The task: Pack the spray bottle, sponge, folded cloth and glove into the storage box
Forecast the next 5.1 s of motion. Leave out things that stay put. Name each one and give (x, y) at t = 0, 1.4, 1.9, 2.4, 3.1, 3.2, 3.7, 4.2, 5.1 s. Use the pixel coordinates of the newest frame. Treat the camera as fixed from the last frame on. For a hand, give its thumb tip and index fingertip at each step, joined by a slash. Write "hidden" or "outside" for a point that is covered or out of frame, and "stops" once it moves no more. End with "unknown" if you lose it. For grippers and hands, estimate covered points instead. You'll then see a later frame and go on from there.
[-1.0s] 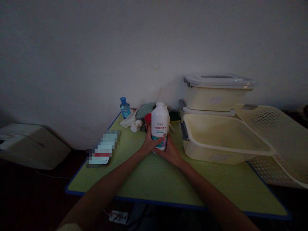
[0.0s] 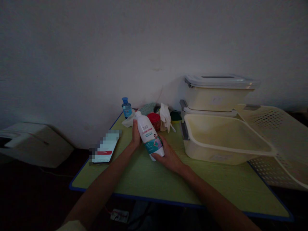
white bottle with teal label: (150, 136) (147, 130) (203, 117) (228, 125) (215, 130) (214, 130) (211, 134) (209, 138) (210, 138)
left hand: (134, 118)/(143, 121) (119, 107)/(136, 104) (177, 110)/(168, 98) (207, 134)/(207, 111) (198, 135)/(197, 124) (197, 134)/(197, 126) (196, 137)/(195, 129) (194, 139)/(200, 128) (196, 141)/(197, 133)
right hand: (152, 154)/(157, 134) (149, 161)/(163, 125) (215, 144)/(218, 107) (249, 139)/(239, 117) (235, 136)/(227, 125) (233, 136)/(226, 127) (228, 143)/(222, 132) (227, 148)/(217, 135) (224, 146)/(213, 135)

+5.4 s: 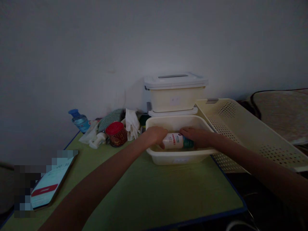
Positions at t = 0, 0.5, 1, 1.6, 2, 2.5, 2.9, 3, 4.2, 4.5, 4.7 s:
white rubber glove: (132, 121) (132, 121) (132, 121) (132, 121) (132, 121) (132, 121) (132, 121) (132, 121) (131, 130) (131, 132) (127, 134)
jar with red lid: (116, 134) (116, 134) (116, 134) (116, 134) (116, 134) (116, 134) (116, 134) (115, 133) (114, 132) (118, 128) (119, 128)
left hand: (163, 149)/(164, 136) (163, 147)/(163, 138) (162, 145)/(164, 134) (162, 145)/(163, 134) (162, 148)/(163, 138) (153, 128)/(153, 121) (115, 131)/(115, 119) (117, 138)/(117, 125) (120, 140)/(114, 138) (122, 144)/(125, 138) (123, 146)/(125, 136)
right hand: (191, 146)/(180, 136) (190, 142)/(178, 135) (191, 139)/(179, 133) (189, 140)/(177, 132) (187, 144)/(177, 135) unknown

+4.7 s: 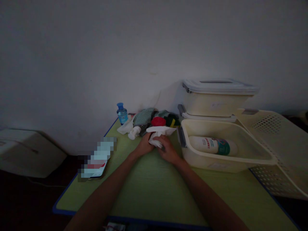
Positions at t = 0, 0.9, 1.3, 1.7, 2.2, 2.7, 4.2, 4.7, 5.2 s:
grey-green cloth: (144, 117) (144, 117) (144, 117) (144, 117) (144, 117) (144, 115) (145, 112) (129, 128) (133, 145)
white rubber glove: (161, 132) (152, 134) (145, 133) (147, 132) (136, 116) (169, 129) stops
white rubber glove: (156, 141) (160, 138) (161, 140) (159, 140) (156, 140) (153, 144) (152, 147) (152, 149) (153, 145)
left hand: (155, 143)/(157, 134) (152, 132)/(153, 132) (146, 129)/(146, 128) (147, 133)/(142, 128) (139, 118)/(130, 112) (153, 127)/(154, 117) (130, 102)/(134, 104) (127, 102)/(122, 107) (143, 119)/(137, 120)
right hand: (158, 148)/(151, 139) (158, 141)/(157, 138) (163, 140)/(162, 140) (163, 142)/(163, 140) (163, 143)/(159, 141) (160, 143)/(156, 137) (161, 145)/(153, 140) (161, 147)/(151, 142) (157, 145)/(152, 141)

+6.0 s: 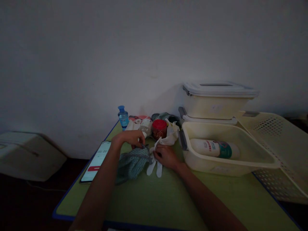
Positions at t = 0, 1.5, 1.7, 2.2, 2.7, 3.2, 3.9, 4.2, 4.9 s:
yellow sponge with green backing: (171, 128) (171, 128) (171, 128) (170, 123) (170, 117) (153, 142) (158, 147) (155, 145) (154, 141)
grey-green cloth: (132, 163) (150, 128) (150, 129) (143, 126) stops
white rubber glove: (154, 160) (140, 155) (140, 157) (144, 164) stops
left hand: (140, 147)/(142, 148) (148, 122)/(149, 110) (149, 125)/(151, 112) (174, 131)/(176, 126) (171, 122)/(169, 105) (158, 148)/(146, 134) (157, 153)/(155, 140) (155, 150)/(150, 142) (152, 145)/(149, 137)
right hand: (154, 152)/(156, 156) (149, 165)/(143, 157) (146, 166)/(143, 153) (148, 163)/(147, 161) (152, 154)/(151, 153) (164, 138)/(155, 145) (163, 138)/(161, 139) (157, 148)/(156, 137) (162, 142)/(160, 135)

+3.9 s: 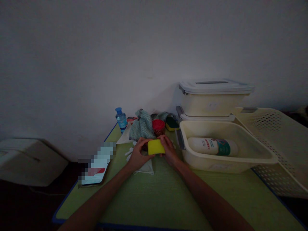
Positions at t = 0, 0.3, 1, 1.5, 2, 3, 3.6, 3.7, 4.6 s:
yellow sponge with green backing: (156, 147) (153, 145) (151, 141) (153, 142) (151, 145) (152, 145) (151, 149) (151, 151) (172, 167)
left hand: (156, 153)/(153, 141) (153, 150)/(148, 143) (150, 146)/(147, 137) (149, 146)/(148, 138) (151, 148)/(149, 143) (152, 150)/(150, 142) (150, 149)/(150, 149) (149, 149)/(150, 150) (168, 171)/(172, 160)
right hand: (161, 138)/(159, 139) (154, 148)/(154, 138) (159, 142)/(157, 135) (159, 143)/(158, 136) (154, 149)/(156, 142) (152, 152)/(156, 141) (152, 150)/(154, 150) (151, 151)/(154, 152) (173, 176)/(174, 159)

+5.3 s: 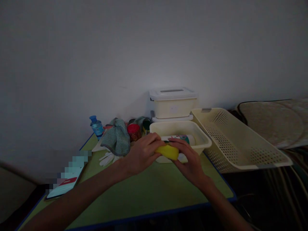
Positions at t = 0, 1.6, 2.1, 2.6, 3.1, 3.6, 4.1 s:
yellow sponge with green backing: (167, 151) hidden hidden (186, 148) (188, 148) (192, 148) (194, 146)
right hand: (171, 155)/(168, 145) (207, 149)/(202, 143) stops

